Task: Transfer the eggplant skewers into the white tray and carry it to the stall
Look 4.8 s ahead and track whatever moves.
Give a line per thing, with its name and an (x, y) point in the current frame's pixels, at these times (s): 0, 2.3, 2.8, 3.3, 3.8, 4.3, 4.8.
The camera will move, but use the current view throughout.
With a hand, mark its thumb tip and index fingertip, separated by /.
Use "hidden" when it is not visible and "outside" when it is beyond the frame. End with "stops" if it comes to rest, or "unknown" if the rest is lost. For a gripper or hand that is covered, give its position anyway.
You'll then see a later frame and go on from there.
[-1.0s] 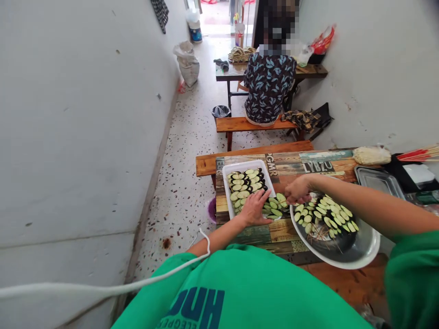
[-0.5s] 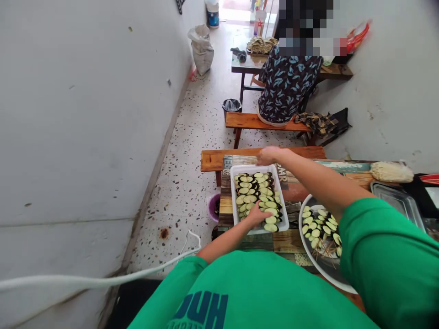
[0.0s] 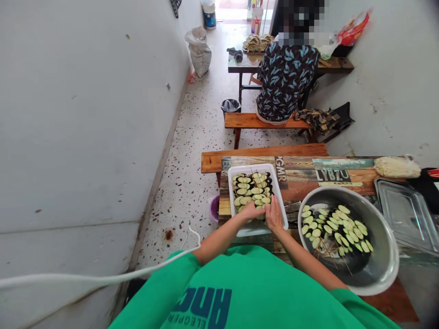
bunch of eggplant skewers: (259, 195) (264, 205) (264, 205) hidden hidden hidden hidden
bunch of eggplant skewers: (350, 229) (351, 235) (365, 231) (264, 211) (253, 202) stops
left hand: (264, 210)/(260, 204) (252, 200)/(250, 188) (258, 199)/(256, 185) (257, 217)/(257, 198) (250, 212)/(245, 195) (245, 214)/(242, 199) (247, 217)/(244, 202)
right hand: (266, 205)/(269, 194) (353, 254)/(348, 257) (390, 258)/(386, 263) (269, 199)/(269, 200) (250, 197)/(242, 190) (258, 208)/(257, 201) (264, 207)/(264, 202)

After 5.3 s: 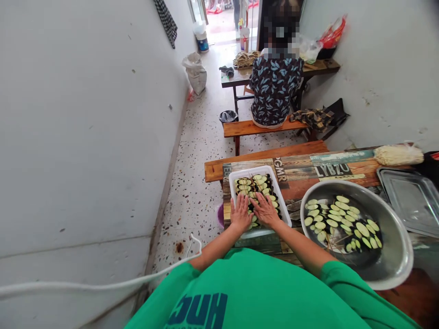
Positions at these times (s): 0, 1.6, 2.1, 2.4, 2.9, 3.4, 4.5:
bunch of eggplant skewers: (366, 235) (362, 229) (362, 227) (369, 226) (383, 223) (345, 201) (267, 202)
left hand: (254, 213)/(247, 196) (264, 211)/(265, 198) (264, 211)/(267, 199) (263, 212)/(265, 199) (258, 207)/(259, 194) (270, 206)/(270, 191) (266, 206)/(263, 201)
right hand: (255, 211)/(250, 200) (355, 245)/(360, 242) (350, 240)/(353, 245) unknown

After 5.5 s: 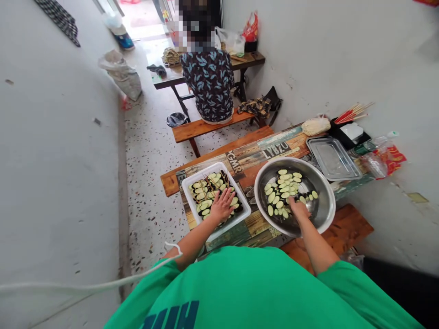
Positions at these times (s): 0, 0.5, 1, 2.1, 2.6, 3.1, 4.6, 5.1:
bunch of eggplant skewers: (287, 186) (286, 188) (291, 194) hidden (211, 204) (212, 202) stops
bunch of eggplant skewers: (274, 201) (274, 201) (274, 201) (274, 201) (274, 201) (274, 201) (280, 201) (274, 181)
left hand: (235, 206)/(236, 193) (233, 208)/(234, 194) (231, 209)/(233, 194) (200, 203)/(205, 197) (208, 214)/(209, 213) (208, 214)/(204, 214) (217, 204)/(212, 191) (223, 201)/(221, 188)
right hand: (289, 198)/(292, 205) (279, 199)/(279, 201) (300, 204)/(298, 204) unknown

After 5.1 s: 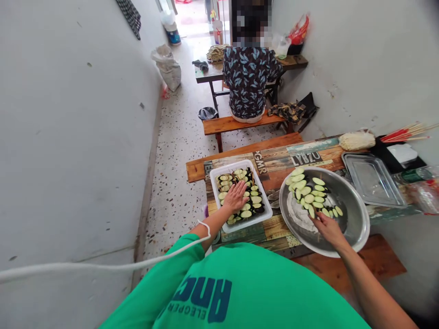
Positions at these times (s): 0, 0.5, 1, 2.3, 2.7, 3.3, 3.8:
bunch of eggplant skewers: (305, 190) (241, 182) (238, 189) (244, 194) (244, 194) hidden hidden
bunch of eggplant skewers: (329, 207) (329, 207) (329, 207) (328, 209) (331, 210) (243, 198) (244, 195)
left hand: (248, 198)/(247, 185) (239, 206)/(242, 197) (237, 195)/(229, 183) (237, 191)/(230, 177) (237, 200)/(231, 186) (236, 195)/(232, 183) (236, 201)/(237, 184)
right hand: (309, 218)/(312, 221) (247, 199)/(246, 202) (244, 198)/(247, 189) (317, 207)/(317, 215) (319, 218)/(320, 221) (250, 199)/(249, 203) (251, 192)/(251, 191)

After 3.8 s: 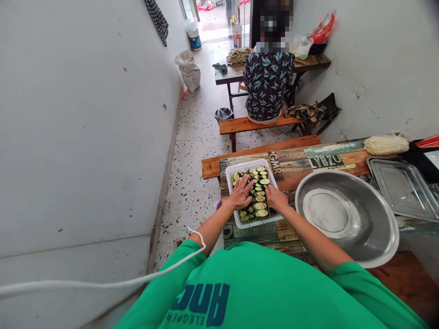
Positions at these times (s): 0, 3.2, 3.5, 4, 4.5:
large steel basin: (346, 218) (357, 218) (342, 212) (333, 205) (330, 204)
left hand: (251, 198)/(253, 182) (296, 229)/(293, 223) (287, 233)/(284, 227) (281, 233)/(277, 227) (279, 231)/(276, 227)

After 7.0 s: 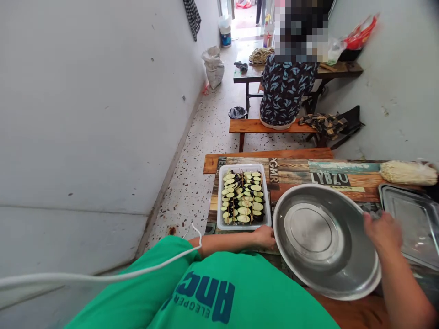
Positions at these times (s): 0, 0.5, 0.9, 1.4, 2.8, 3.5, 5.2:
white plastic tray: (244, 196) (244, 196) (244, 196) (241, 198) (155, 125) (164, 59) outside
large steel basin: (327, 239) (316, 240) (316, 240) (316, 240) hidden hidden hidden
right hand: (359, 213)/(369, 214) (231, 185)/(249, 180) (230, 186)/(244, 180) (246, 186)/(256, 181) (168, 105)/(174, 112) (167, 43)/(171, 48) outside

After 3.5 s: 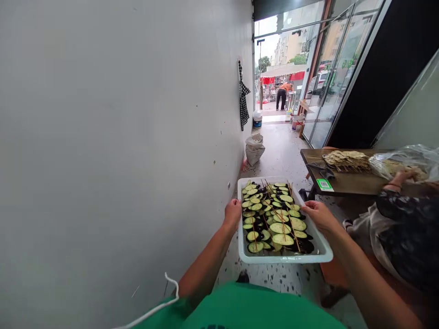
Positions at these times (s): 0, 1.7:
white plastic tray: (278, 218) (283, 109)
right hand: (301, 206)/(301, 208) (292, 101)/(292, 104)

